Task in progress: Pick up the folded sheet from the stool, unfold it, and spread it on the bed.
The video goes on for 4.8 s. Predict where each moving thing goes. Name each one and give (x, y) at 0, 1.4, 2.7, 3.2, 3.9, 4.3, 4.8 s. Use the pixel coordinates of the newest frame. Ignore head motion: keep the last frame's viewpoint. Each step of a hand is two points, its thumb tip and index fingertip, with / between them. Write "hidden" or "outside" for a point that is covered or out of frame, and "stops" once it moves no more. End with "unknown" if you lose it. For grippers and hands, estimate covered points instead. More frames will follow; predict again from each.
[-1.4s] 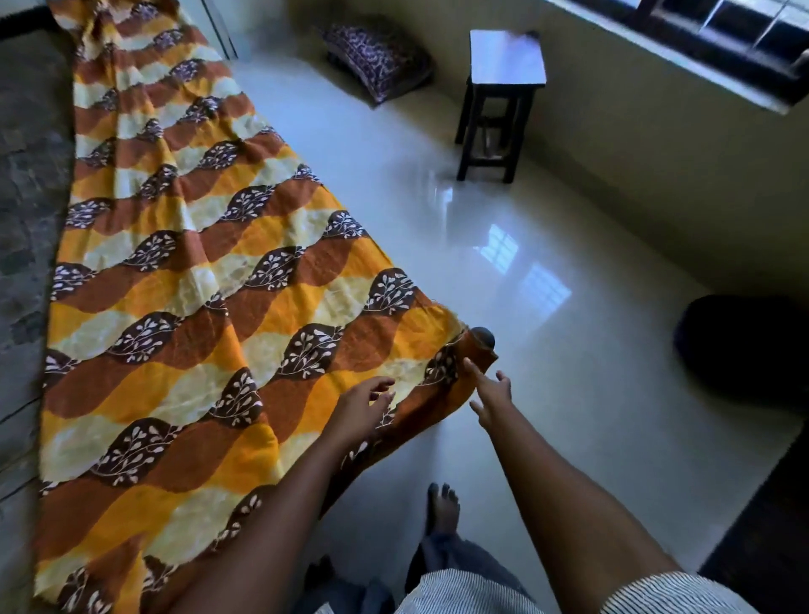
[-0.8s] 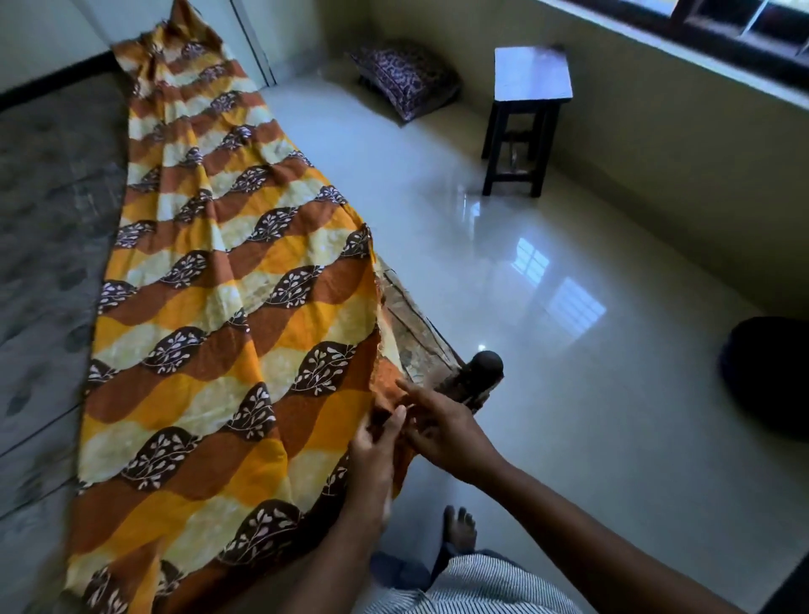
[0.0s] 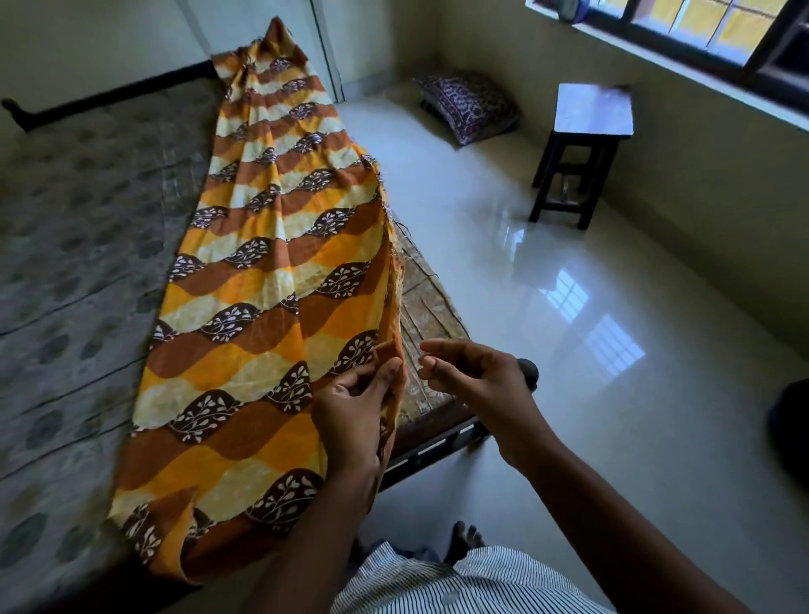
orange and brown patterned bedsheet: (278, 266) (282, 263) (330, 251) (423, 221) (408, 225) (411, 220) (392, 215)
left hand: (403, 359)/(393, 358) (377, 359)/(373, 354) (480, 341)/(487, 324) (626, 289)/(612, 289) (550, 332)/(556, 310) (529, 313)/(532, 300) (441, 348)/(433, 333)
right hand: (426, 363)/(421, 346) (465, 366)/(470, 361) (552, 252)/(558, 263) (646, 221)/(648, 231) (613, 288)/(610, 294) (584, 325)/(561, 292) (605, 266)/(591, 266)

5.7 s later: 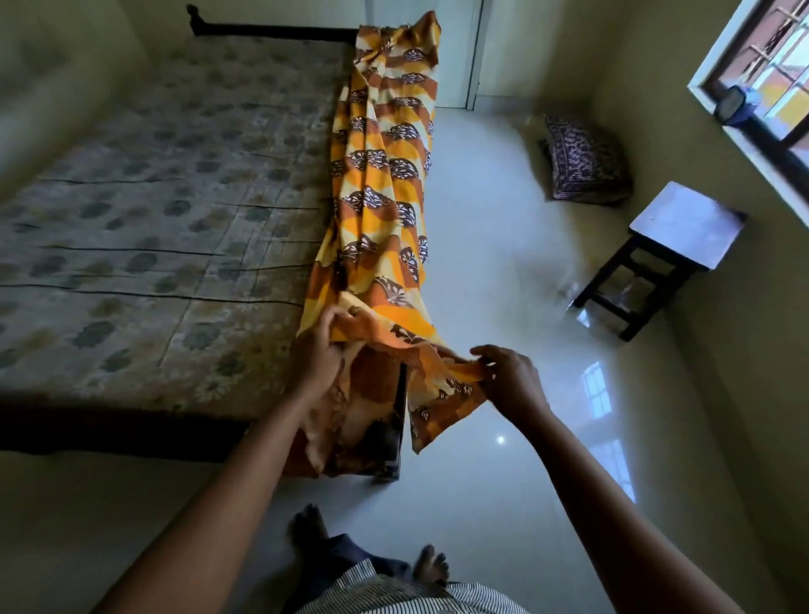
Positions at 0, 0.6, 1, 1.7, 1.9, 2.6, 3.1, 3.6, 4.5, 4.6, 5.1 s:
orange and brown patterned bedsheet: (377, 215) (373, 221) (344, 211) (264, 157) (253, 158) (71, 211) outside outside outside outside (214, 278)
left hand: (347, 338)/(352, 316) (291, 344)/(286, 339) (332, 322)/(347, 300) (278, 286)/(293, 270) (247, 308)/(261, 292) outside/(27, 329) outside outside outside outside outside
right hand: (461, 379)/(457, 344) (469, 339)/(448, 322) (360, 333)/(358, 299) (247, 326)/(295, 266) (285, 310)/(282, 284) (84, 382)/(86, 365) outside outside outside outside outside

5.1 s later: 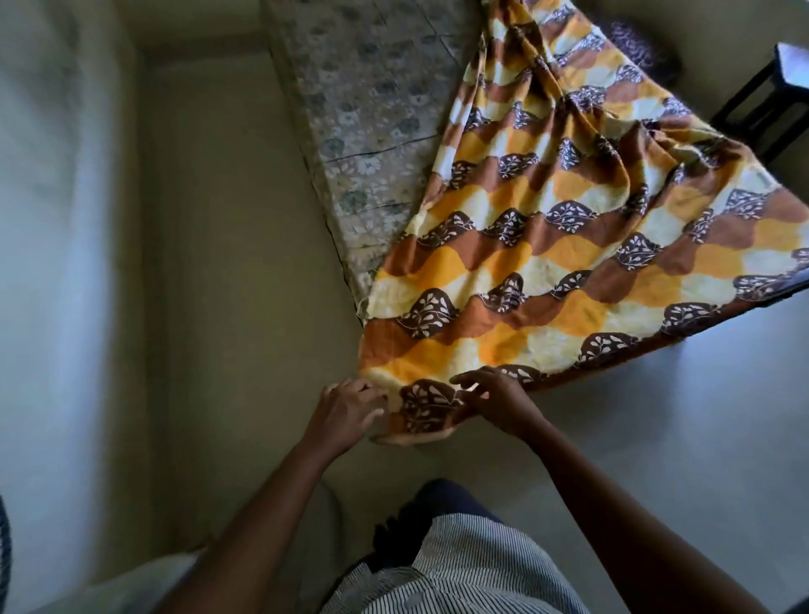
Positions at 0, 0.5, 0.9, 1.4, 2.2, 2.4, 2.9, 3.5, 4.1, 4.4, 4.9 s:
orange and brown patterned bedsheet: (569, 209) (569, 209) (574, 207) (557, 138) (435, 109) (414, 101) (404, 66) (433, 51) (430, 15) outside outside
left hand: (382, 409)/(388, 386) (352, 248)/(361, 240) (376, 208)/(389, 205) (424, 175)/(438, 183) (263, 161)/(277, 172) (244, 183)/(256, 190) (273, 125)/(290, 127) (311, 58)/(325, 61) (337, 45)/(347, 51) outside/(355, 1) (257, 4)/(263, 20)
right hand: (460, 394)/(452, 381) (390, 255)/(394, 263) (399, 243)/(410, 246) (408, 175)/(416, 184) (284, 233)/(288, 239) (272, 251)/(278, 257) (289, 145)/(304, 149) (325, 75)/(336, 84) (334, 44)/(340, 52) (311, 9)/(321, 11) (251, 54)/(258, 55)

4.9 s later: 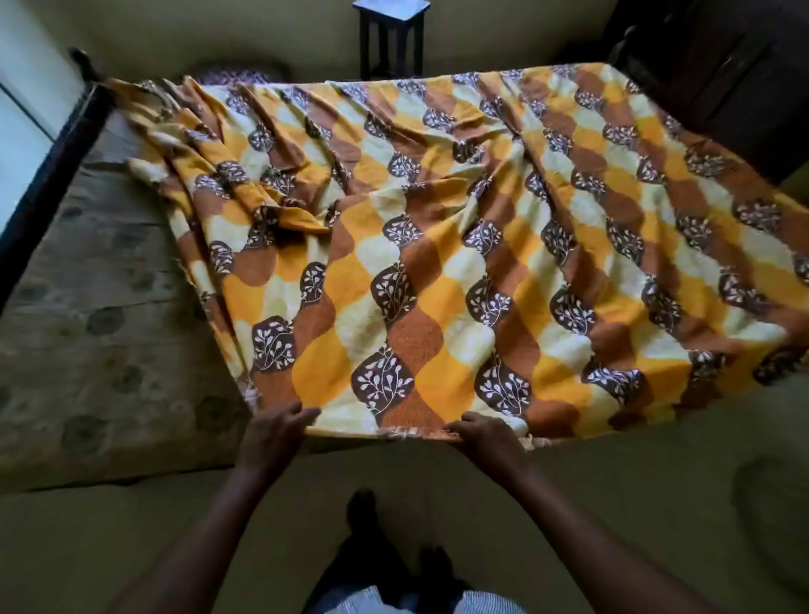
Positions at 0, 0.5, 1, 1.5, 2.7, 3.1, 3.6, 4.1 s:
orange and brown patterned bedsheet: (455, 234) (461, 266) (367, 228) (304, 231) (260, 239) (261, 265) (235, 254) (200, 185)
left hand: (300, 436)/(316, 433) (330, 524)/(336, 484) (204, 386)/(203, 391) (190, 358)/(192, 360) (65, 350)/(97, 336) (65, 513)/(83, 516) (67, 430)/(71, 408) (81, 271)/(77, 273)
right hand: (450, 454)/(445, 442) (442, 486)/(433, 449) (250, 371)/(248, 364) (202, 390)/(225, 376) (171, 388)/(185, 399) (198, 496)/(208, 492) (165, 379)/(162, 374) (105, 238)/(105, 242)

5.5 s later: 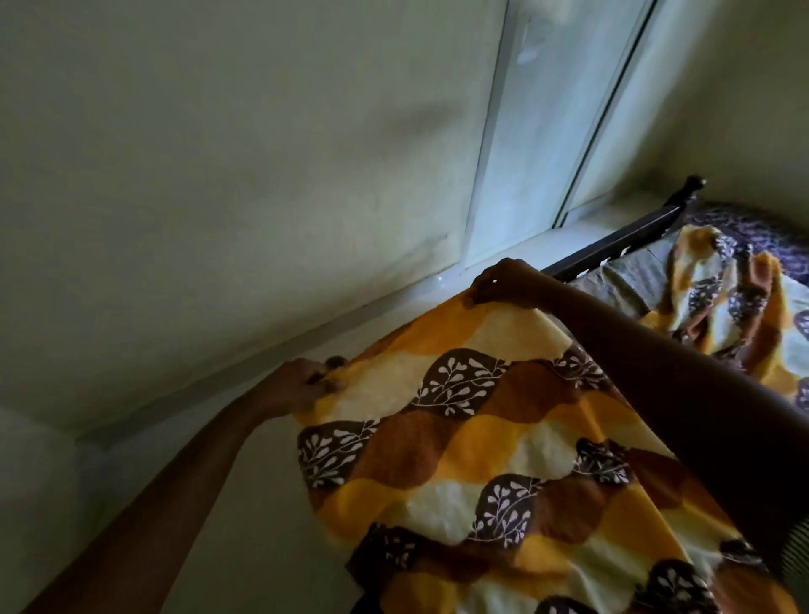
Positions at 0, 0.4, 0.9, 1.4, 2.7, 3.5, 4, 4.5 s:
orange and brown patterned bedsheet: (594, 468) (520, 525) (436, 538) (436, 465) (436, 465) (719, 404) (705, 325) (709, 289)
left hand: (359, 380)/(345, 390) (311, 389)/(306, 394) (204, 464)/(204, 464) (210, 372)/(219, 372) (445, 303)/(451, 313) (503, 338)/(516, 355) (517, 278)/(521, 289) (552, 257)/(561, 269)
right hand: (470, 300)/(471, 294) (322, 375)/(333, 369) (289, 382)/(298, 375) (307, 399)/(306, 391) (432, 366)/(435, 366) (507, 354)/(514, 365) (465, 318)/(486, 320) (505, 274)/(526, 299)

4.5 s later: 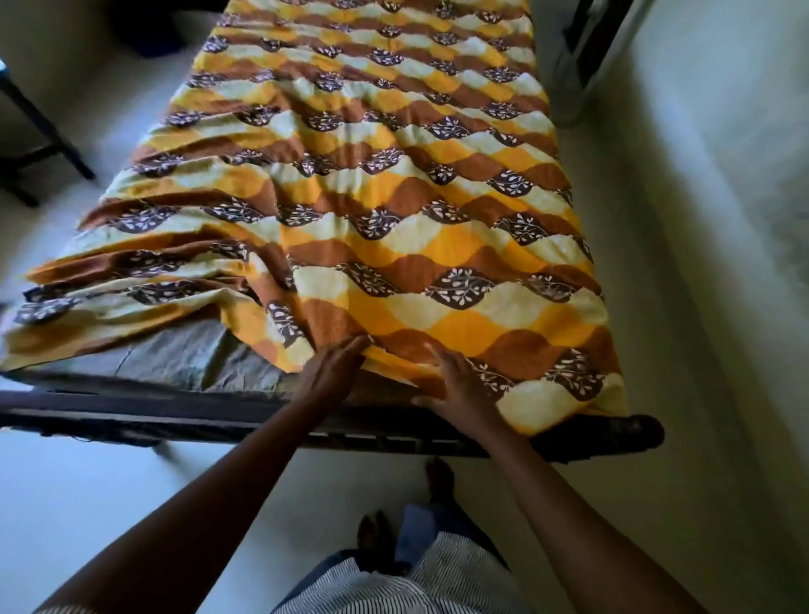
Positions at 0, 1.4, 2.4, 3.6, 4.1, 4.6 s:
orange and brown patterned bedsheet: (367, 177) (261, 150) (175, 168) (125, 188) (20, 175) (20, 190)
left hand: (364, 353)/(374, 333) (206, 318)/(220, 300) (32, 344)/(50, 327) outside/(14, 318) outside outside
right hand: (408, 398)/(416, 352) (229, 316)/(241, 300) (115, 343)/(94, 326) (20, 318)/(37, 316) outside outside

